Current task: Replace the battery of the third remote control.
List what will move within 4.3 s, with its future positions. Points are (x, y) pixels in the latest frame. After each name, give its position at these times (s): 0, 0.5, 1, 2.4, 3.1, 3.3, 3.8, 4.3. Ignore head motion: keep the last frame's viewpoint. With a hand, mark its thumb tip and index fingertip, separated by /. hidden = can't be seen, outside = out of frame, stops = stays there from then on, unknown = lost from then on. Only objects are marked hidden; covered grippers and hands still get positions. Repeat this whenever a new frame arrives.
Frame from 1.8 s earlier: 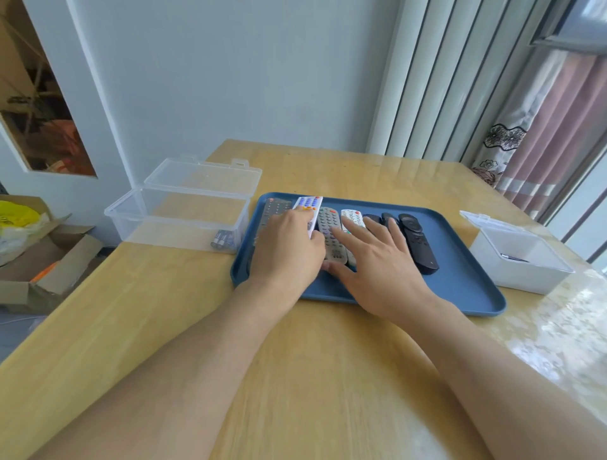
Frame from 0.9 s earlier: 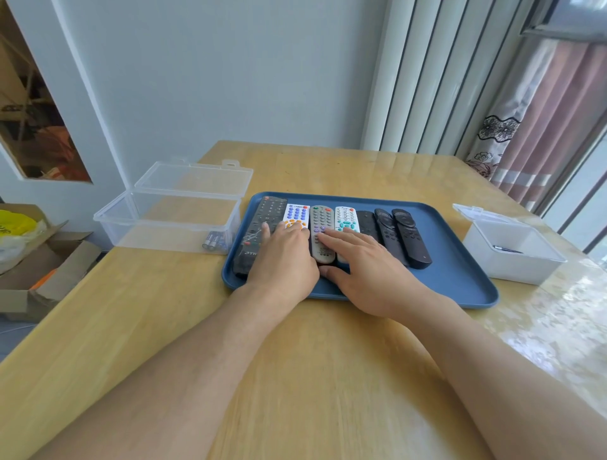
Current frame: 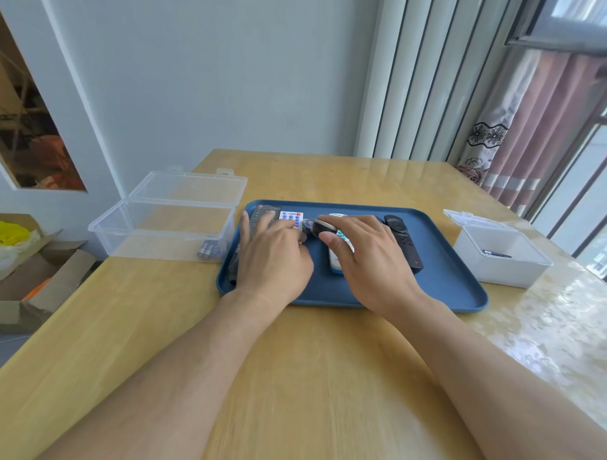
black remote with gray face: (320, 229) (320, 211) (335, 220) (341, 214) (334, 217) (334, 216) (315, 207) (322, 208)
black battery cover with label: hidden hidden (340, 226) (347, 244) (343, 260) (341, 260) (363, 286) (364, 298)
purple battery: hidden hidden hidden hidden (325, 235) (325, 234) (309, 223) (318, 225)
purple battery: hidden hidden hidden hidden (333, 234) (333, 234) (316, 224) (326, 227)
left hand: (297, 239)/(307, 235) (325, 218)/(303, 192) (345, 233)/(327, 203) (327, 220)/(341, 220) (324, 218)/(337, 221) (321, 218)/(336, 222) (301, 209)/(319, 213) (319, 221)/(331, 213)
right hand: (327, 231)/(319, 218) (334, 226)/(322, 207) (352, 217)/(358, 208) (355, 222)/(346, 212) (333, 243)/(351, 227) (333, 244)/(349, 236) (353, 262)/(367, 257) (359, 247)/(377, 254)

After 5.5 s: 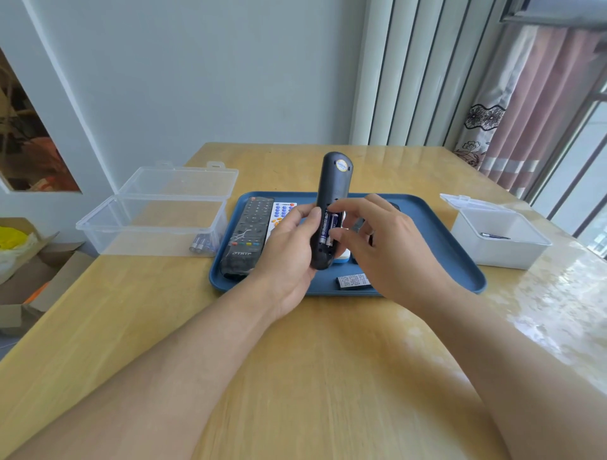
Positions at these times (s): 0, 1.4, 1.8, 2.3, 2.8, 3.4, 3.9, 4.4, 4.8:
black remote with gray face: (330, 210) (332, 205) (336, 210) (331, 212) (340, 220) (312, 207) (291, 187) (136, 158) (87, 176)
purple battery: (325, 228) (323, 223) (330, 223) (329, 223) (333, 230) (364, 228) (351, 215) (215, 190) (182, 223)
purple battery: (333, 229) (356, 218) hidden hidden hidden (381, 237) (360, 217) (226, 183) (214, 206)
left hand: (318, 211)/(335, 212) (318, 200)/(330, 198) (321, 206)/(332, 203) (318, 211)/(333, 210) (322, 219)/(343, 222) (300, 203)/(316, 210) (273, 186)/(291, 186) (113, 166)/(125, 162) (73, 190)/(82, 183)
right hand: (334, 227)/(327, 209) (350, 226)/(339, 225) (327, 239)/(319, 231) (334, 236)/(325, 243) (335, 234)/(325, 231) (364, 207)/(356, 209) (351, 225)/(345, 204) (220, 197)/(199, 187) (197, 212)/(177, 233)

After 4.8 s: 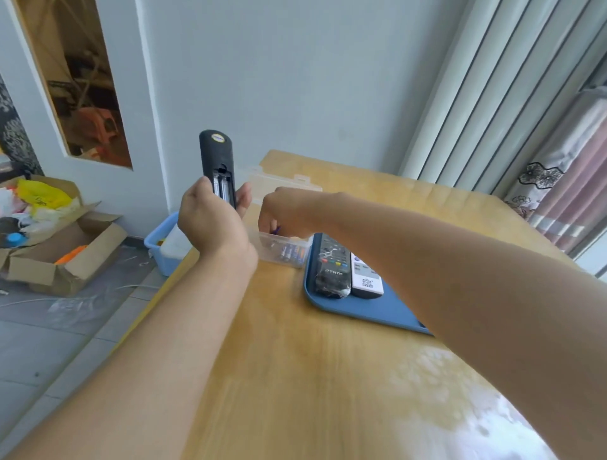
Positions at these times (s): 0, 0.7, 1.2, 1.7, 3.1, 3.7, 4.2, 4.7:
black remote with gray face: (220, 175) (243, 183) (441, 223) (520, 274) (430, 234) (447, 243) (447, 245) (447, 249)
purple battery: (276, 230) (279, 250) hidden hidden hidden hidden hidden hidden
purple battery: (317, 223) (288, 253) hidden hidden hidden hidden hidden hidden
dark purple and silver battery: (573, 304) (573, 304) (573, 304) (573, 304) (491, 231) (473, 256) (462, 264) (460, 272)
left hand: (205, 185)/(214, 181) (224, 193)/(232, 185) (439, 222)/(439, 218) (517, 268)/(516, 271) (432, 228)/(435, 219) (441, 240)/(452, 242) (437, 245)/(454, 244) (452, 255)/(459, 248)
right hand: (291, 222)/(268, 239) (316, 210)/(286, 229) (600, 274)/(580, 278) (586, 298)/(567, 292) (483, 232)/(478, 219) (466, 260)/(475, 252) (470, 259)/(464, 245) (476, 258)/(456, 236)

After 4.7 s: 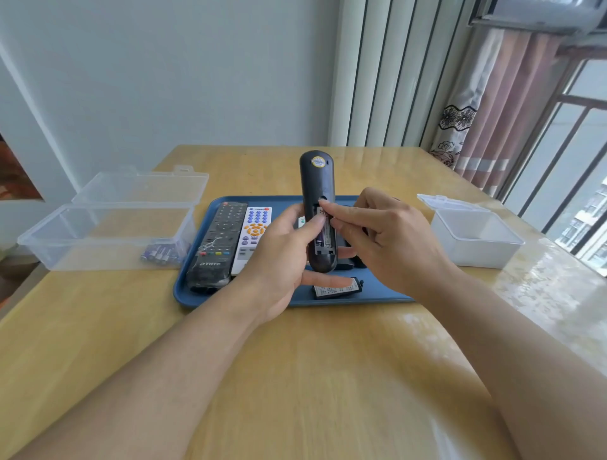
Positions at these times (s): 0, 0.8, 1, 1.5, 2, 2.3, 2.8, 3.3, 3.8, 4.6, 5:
black remote with gray face: (320, 211) (315, 220) (304, 207) (293, 203) (296, 204) (306, 209) (313, 212) (295, 204) (298, 203) (312, 203) (307, 202)
dark purple and silver battery: (320, 232) (314, 239) (307, 224) (296, 221) (297, 222) (305, 227) (315, 232) (299, 214) (301, 216) (313, 221) (309, 222)
dark purple and silver battery: hidden hidden (360, 232) (368, 212) (348, 212) (337, 218) (339, 215) (327, 227) (313, 219) stops
left hand: (322, 216)/(334, 207) (315, 225)/(325, 221) (307, 218)/(316, 209) (288, 212)/(309, 209) (290, 203)/(309, 202) (300, 205)/(318, 205) (319, 211)/(323, 208) (314, 210)/(308, 202) (315, 215)/(312, 205) (304, 206)/(322, 199) (298, 203)/(311, 200)
right hand: (339, 213)/(321, 194) (342, 239)/(313, 220) (342, 225)/(317, 201) (357, 220)/(343, 190) (338, 218)/(340, 214) (332, 231)/(339, 213) (333, 226)/(348, 218) (326, 235)/(330, 224) (323, 235)/(323, 224) (317, 237)/(337, 226) (320, 230)/(330, 231)

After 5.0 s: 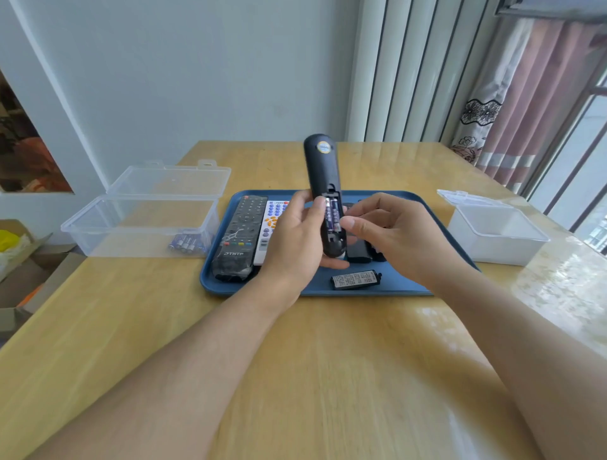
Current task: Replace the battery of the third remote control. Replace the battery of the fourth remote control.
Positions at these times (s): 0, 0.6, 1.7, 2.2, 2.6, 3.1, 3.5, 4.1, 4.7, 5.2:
black remote with gray face: (327, 195) (312, 190) (350, 206) (355, 204) (327, 190) (297, 212) (300, 219) (306, 216) stops
black battery cover with label: (356, 280) (352, 265) (350, 223) (347, 228) (323, 211) hidden hidden hidden hidden hidden
dark purple and silver battery: (329, 214) (311, 207) hidden hidden hidden hidden hidden hidden hidden hidden
dark purple and silver battery: (336, 214) (319, 206) hidden hidden hidden hidden hidden hidden hidden hidden
blue remote with white face: (334, 229) (334, 229) (334, 229) (334, 229) (334, 229) (334, 229) (334, 229) (334, 229) (331, 227) (335, 210)
left hand: (319, 196)/(331, 193) (299, 185)/(318, 189) (332, 204)/(353, 203) (348, 209)/(353, 201) (317, 186)/(313, 174) (306, 223)/(287, 206) (310, 229)/(299, 225) (316, 245)/(307, 228) (309, 235)/(312, 220) (316, 228)/(313, 209)
right hand: (341, 222)/(350, 224) (352, 274)/(367, 263) (349, 228)/(349, 189) (347, 234)/(365, 196) (355, 214)/(356, 198) (331, 245)/(332, 204) (331, 249)/(329, 216) (332, 252)/(328, 226) (333, 256)/(329, 224) (346, 216)/(338, 206)

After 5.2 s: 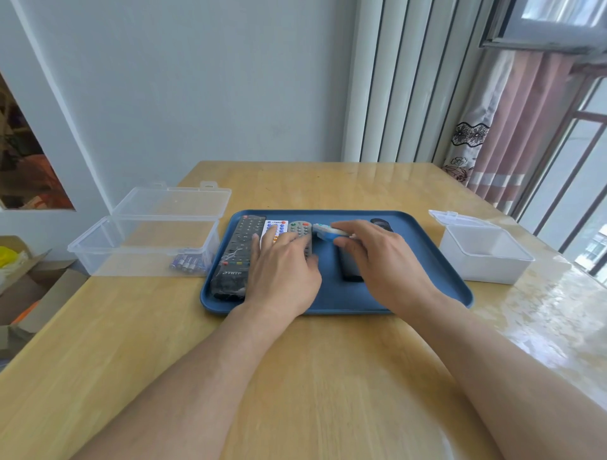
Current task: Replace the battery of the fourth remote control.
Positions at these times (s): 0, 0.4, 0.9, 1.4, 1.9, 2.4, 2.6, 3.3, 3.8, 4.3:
blue remote with white face: (330, 232) (341, 194) (301, 191) (337, 222) (336, 220) (312, 217) (317, 215) (326, 222) (329, 218) (340, 225)
blue battery cover with round sticker: hidden (359, 199) (319, 217) (328, 251) (330, 254) (373, 286) (374, 294) (372, 302) stops
left hand: (312, 248)/(309, 229) (326, 226)/(330, 244) (305, 194)/(309, 207) (316, 221)/(334, 217) (322, 223)/(342, 214) (298, 219)/(322, 214) (299, 219)/(325, 213) (313, 224)/(336, 218) (321, 224)/(341, 216) (332, 228)/(352, 222)
right hand: (340, 237)/(334, 227) (390, 195)/(376, 192) (327, 238)/(330, 218) (348, 234)/(343, 220) (339, 234)/(341, 231) (366, 263)/(380, 265) (372, 281)/(390, 279) (337, 244)/(324, 231) (343, 234)/(331, 232) (353, 230)/(346, 236)

